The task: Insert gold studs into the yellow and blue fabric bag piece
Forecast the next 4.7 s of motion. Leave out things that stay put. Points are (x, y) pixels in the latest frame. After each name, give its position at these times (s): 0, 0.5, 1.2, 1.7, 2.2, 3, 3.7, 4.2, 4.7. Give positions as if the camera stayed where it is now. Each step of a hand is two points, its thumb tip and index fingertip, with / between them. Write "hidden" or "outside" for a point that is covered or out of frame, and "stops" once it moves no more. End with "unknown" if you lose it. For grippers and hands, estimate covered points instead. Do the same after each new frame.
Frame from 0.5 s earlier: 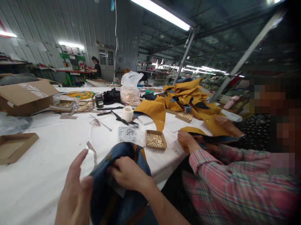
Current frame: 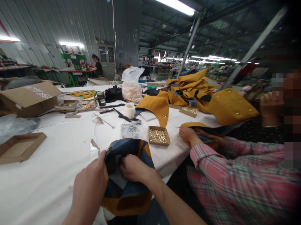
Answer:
yellow and blue fabric bag piece: (127, 177) (125, 177) (124, 180) (125, 181) (123, 182) (123, 180) (122, 180) (120, 181) (119, 183)
left hand: (103, 161)/(105, 153) (104, 162)/(107, 154) (103, 164)/(107, 159) (102, 166)/(107, 161) (100, 168)/(104, 167) (101, 171)/(103, 168) (101, 168)/(103, 168) (100, 168)/(102, 167) (101, 169)/(102, 165)
right hand: (122, 166)/(121, 169) (119, 168)/(111, 171) (117, 165)/(112, 169) (119, 167)/(113, 167) (114, 165)/(109, 167) (115, 166)/(112, 167) (113, 165)/(111, 167) (110, 164)/(109, 167) (109, 165)/(107, 164)

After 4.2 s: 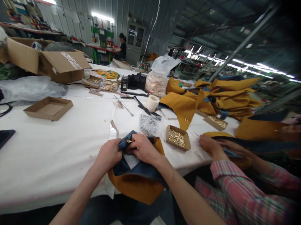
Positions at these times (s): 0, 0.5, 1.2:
left hand: (119, 150)/(121, 150) (122, 151)/(122, 149) (122, 163)/(129, 155)
right hand: (130, 150)/(128, 153) (128, 150)/(126, 149) (131, 147)/(122, 139)

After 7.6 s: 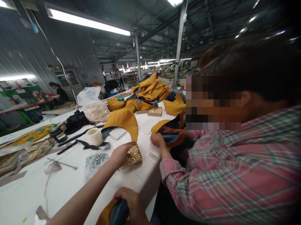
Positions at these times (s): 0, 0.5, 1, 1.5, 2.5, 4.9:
yellow and blue fabric bag piece: (114, 214) (117, 209) outside outside outside (95, 216)
small gold stud: hidden hidden (124, 159) outside outside hidden
left hand: (130, 156)/(131, 152) (130, 153)/(128, 155) (123, 161)/(125, 165) outside/(106, 223) outside unknown
right hand: (117, 218)/(113, 205) (108, 209)/(113, 205) (114, 218)/(115, 210) outside outside (115, 201)/(116, 181)

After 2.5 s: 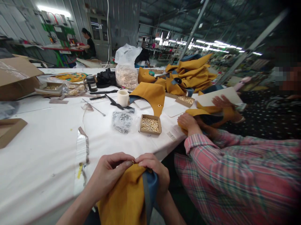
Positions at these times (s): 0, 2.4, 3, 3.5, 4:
yellow and blue fabric bag piece: (129, 195) (121, 150) (127, 152) (127, 149) (125, 154)
right hand: (143, 168)/(140, 167) (138, 149)/(141, 137) (139, 141)/(140, 144) (128, 113)/(127, 114) (125, 116)/(125, 115)

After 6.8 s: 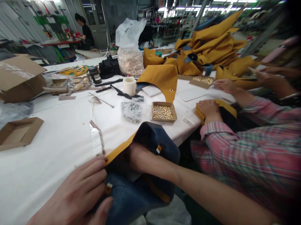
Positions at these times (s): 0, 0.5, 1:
left hand: (104, 190)/(108, 196) (107, 185)/(106, 201) (100, 185)/(106, 196)

